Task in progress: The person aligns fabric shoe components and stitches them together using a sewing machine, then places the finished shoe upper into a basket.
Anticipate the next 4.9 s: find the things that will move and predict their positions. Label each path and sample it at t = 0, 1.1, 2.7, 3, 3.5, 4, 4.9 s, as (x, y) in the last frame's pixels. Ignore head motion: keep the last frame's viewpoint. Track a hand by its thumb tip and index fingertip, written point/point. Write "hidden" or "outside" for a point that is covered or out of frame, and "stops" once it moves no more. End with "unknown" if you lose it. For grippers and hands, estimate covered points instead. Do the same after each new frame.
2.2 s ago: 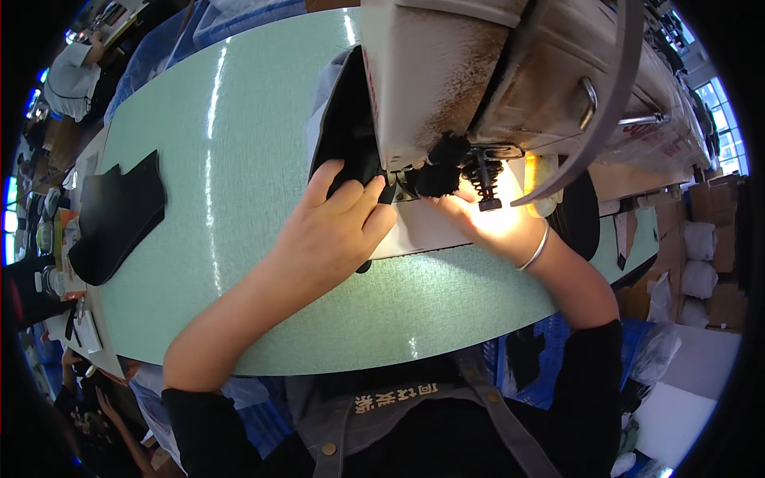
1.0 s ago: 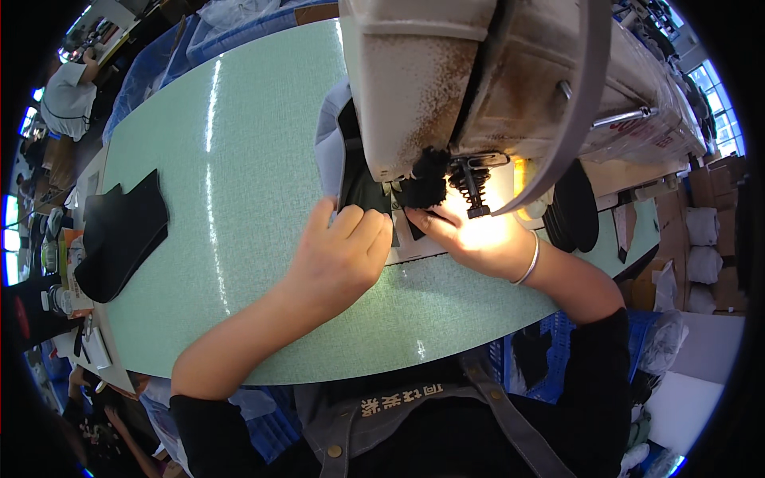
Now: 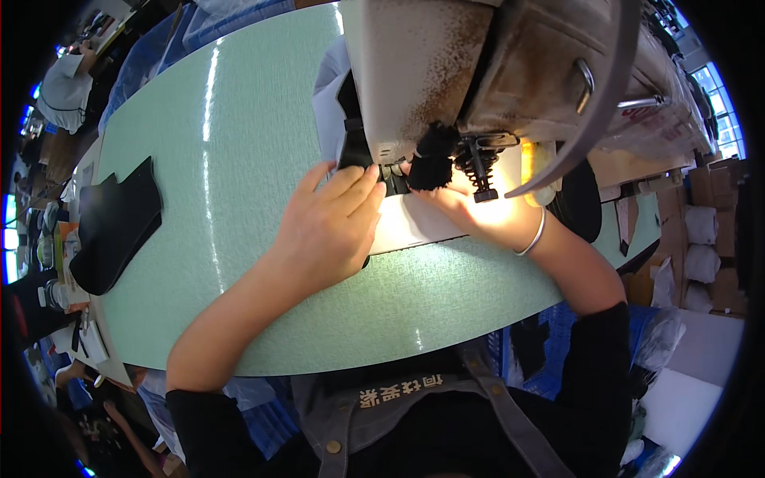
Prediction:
grey and black stitched fabric bootie: (343, 116) (333, 91) stops
black fabric shoe upper panel: (116, 222) (104, 228) (316, 332) (321, 327) (334, 325) (327, 316) (327, 315)
black oval fabric sole: (581, 201) (579, 202) (472, 200) (466, 197) (466, 194) (473, 192) (484, 201)
left hand: (372, 220)/(375, 189) (165, 213)/(143, 179) (375, 283)/(374, 216) (379, 276)/(374, 212) (389, 269)/(391, 209) (389, 246)/(389, 186) (381, 283)/(379, 199)
right hand: (440, 198)/(416, 174) (552, 136)/(551, 131) (449, 222)/(421, 194) (447, 221)/(415, 195) (443, 223)/(412, 193) (449, 203)/(408, 170) (449, 194)/(425, 181)

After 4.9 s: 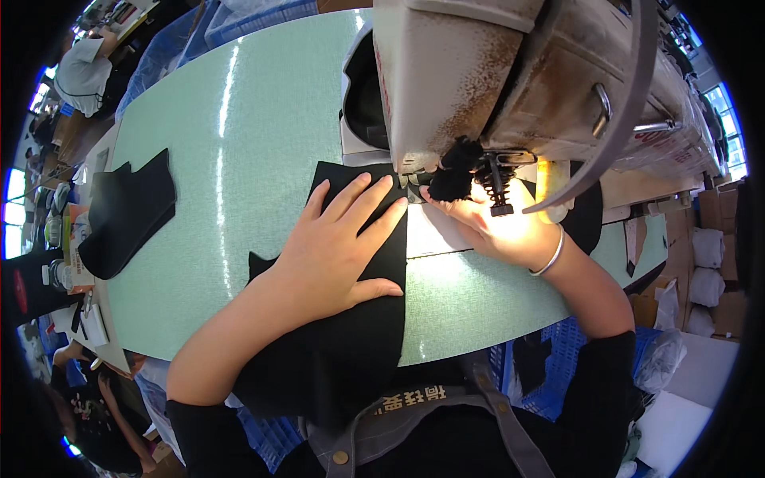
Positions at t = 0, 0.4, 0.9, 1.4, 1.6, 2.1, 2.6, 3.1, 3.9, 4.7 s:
grey and black stitched fabric bootie: (363, 90) (363, 90) (363, 90) (363, 90) (363, 90) (363, 90) (404, 9) (336, 21) (315, 18) (197, 344)
black fabric shoe upper panel: (335, 318) (341, 315) (343, 304) (339, 279) (335, 271) (335, 243) (370, 235) stops
black oval fabric sole: (496, 215) (502, 240) (490, 273) (452, 284) (448, 272) (447, 249) (446, 210) stops
left hand: (390, 290)/(394, 208) (401, 287)/(397, 209) (408, 291)/(396, 205) (404, 299)/(399, 210) (400, 298)/(400, 210) (404, 270)/(411, 196) (395, 78)/(429, 53) (379, 68)/(376, 67) (380, 66)/(361, 67) (207, 268)/(222, 226)
right hand: (462, 207)/(439, 193) (457, 210)/(427, 192) (460, 218)/(423, 198) (444, 228)/(426, 209) (442, 231)/(429, 211) (444, 213)/(430, 188) (543, 145)/(539, 150) (470, 73)/(470, 90) (454, 79)/(452, 85) (425, 292)/(394, 275)

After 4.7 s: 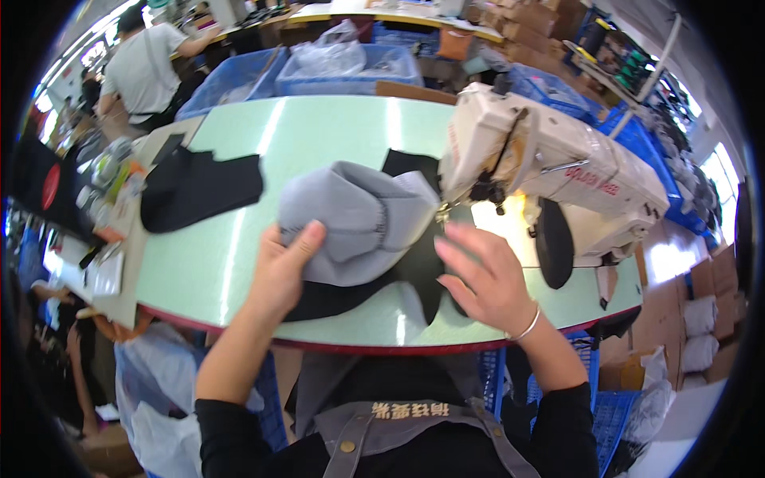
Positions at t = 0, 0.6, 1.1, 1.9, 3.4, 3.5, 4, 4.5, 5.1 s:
grey and black stitched fabric bootie: (354, 222) (351, 284) (355, 305) (361, 361) hidden hidden hidden hidden hidden
black fabric shoe upper panel: (406, 265) (406, 265) (406, 265) (406, 265) (367, 246) (367, 246) (366, 244) (366, 243) (357, 224)
black oval fabric sole: (460, 239) (460, 239) (460, 239) (460, 239) (458, 262) stops
left hand: (316, 224)/(325, 208) (330, 311)/(339, 261) (344, 316)/(362, 291) (375, 382)/(393, 353) (410, 290)/(426, 233) (408, 291)/(425, 235) (406, 290)/(426, 236) (408, 286)/(426, 238) (415, 270)/(437, 233)
right hand: (449, 279)/(441, 244) (387, 232)/(381, 220) (402, 381)/(391, 374) (420, 403)/(427, 379) (452, 252)/(452, 225) (450, 255)/(449, 228) (451, 254)/(445, 228) (452, 250)/(444, 227) (465, 241)/(462, 235)

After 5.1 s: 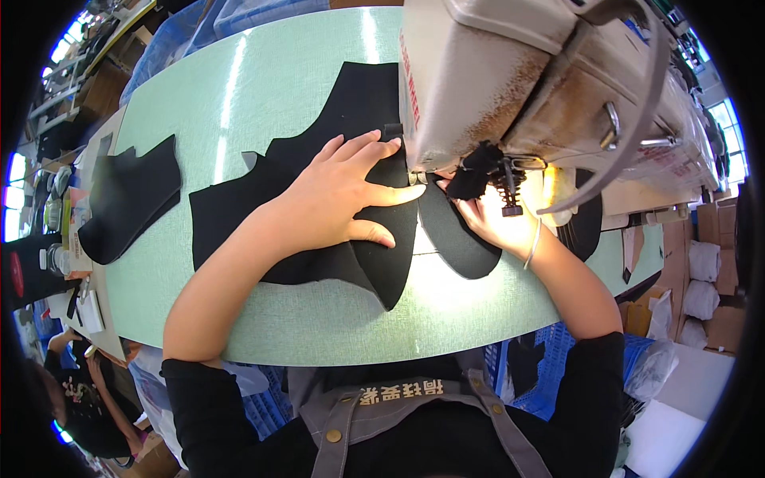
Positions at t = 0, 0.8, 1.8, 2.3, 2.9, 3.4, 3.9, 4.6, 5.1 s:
black fabric shoe upper panel: (311, 185) (310, 179) (309, 167) (311, 150) (314, 130) (310, 145) (314, 147) (311, 159) (312, 133)
black oval fabric sole: (449, 225) (442, 211) (436, 202) (430, 197) (425, 185) (425, 186) (424, 184) (437, 187) (433, 184)
left hand: (387, 249)/(414, 194) (370, 276)/(403, 215) (376, 266)/(380, 264) (382, 232)/(389, 233) (376, 212)/(380, 210) (392, 217)/(394, 213) (389, 218)/(401, 203) (397, 210)/(402, 199) (385, 201)/(394, 187)
right hand: (456, 191)/(452, 184) (437, 224)/(427, 181) (460, 212)/(438, 192) (458, 206)/(435, 188) (459, 205)/(454, 195) (456, 206)/(452, 198) (458, 209)/(453, 201) (444, 214)/(428, 196) (457, 194)/(453, 180)

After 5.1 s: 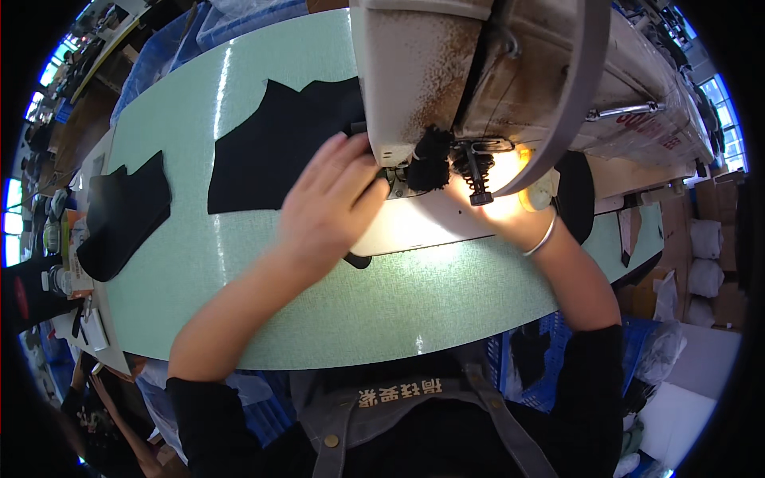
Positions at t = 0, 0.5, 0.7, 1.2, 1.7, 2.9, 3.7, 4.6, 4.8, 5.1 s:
black fabric shoe upper panel: (293, 137) (294, 164) (294, 166) (297, 178) (300, 171) (315, 173) (326, 176) (336, 173) (338, 180) (341, 185)
black oval fabric sole: (414, 182) (413, 190) (412, 187) (413, 192) (417, 187) (414, 193) (432, 184) (429, 202) stops
left hand: (371, 201)/(379, 186) (373, 229)/(375, 220) (373, 221)/(377, 210) (373, 234)/(369, 233) (357, 226)/(355, 224) (369, 239)/(387, 223) (293, 255)/(303, 249) (360, 239)/(372, 222) (364, 240)/(376, 227) (372, 240)/(383, 228)
right hand: (446, 189)/(440, 175) (442, 211)/(413, 189) (426, 205)/(404, 185) (443, 219)/(420, 207) (451, 201)/(445, 193) (446, 225)/(437, 216) (479, 179)/(462, 166) (444, 230)/(436, 207) (448, 227)/(438, 206) (449, 229)/(433, 210)

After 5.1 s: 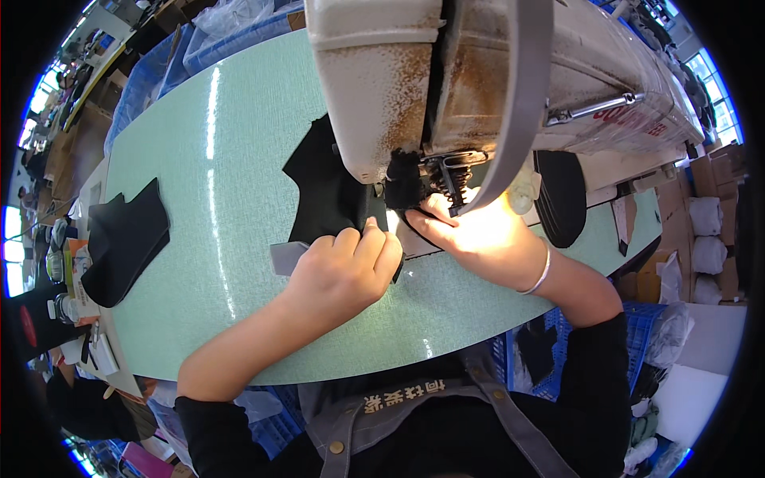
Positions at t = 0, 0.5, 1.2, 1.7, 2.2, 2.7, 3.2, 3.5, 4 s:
black fabric shoe upper panel: (332, 201) (332, 186) (332, 189) (343, 196) (341, 197) (338, 190) (335, 183) (340, 189) (329, 165)
black oval fabric sole: (417, 215) (411, 208) (424, 210) (415, 205) (411, 206) (411, 207) (415, 198) (418, 204) (415, 198)
left hand: (367, 252)/(377, 240) (362, 248)/(380, 223) (337, 263)/(344, 257) (363, 258)/(378, 220) (369, 259)/(382, 230) (365, 261)/(383, 235) (361, 256)/(382, 232) (359, 264)/(380, 247) (360, 246)/(378, 219)
right hand: (442, 235)/(425, 218) (417, 230)/(404, 210) (470, 230)/(470, 230) (430, 241)/(423, 227) (430, 250)/(414, 221) (432, 247)/(411, 218) (428, 246)/(409, 216) (425, 247)/(405, 218) (433, 243)/(412, 215)

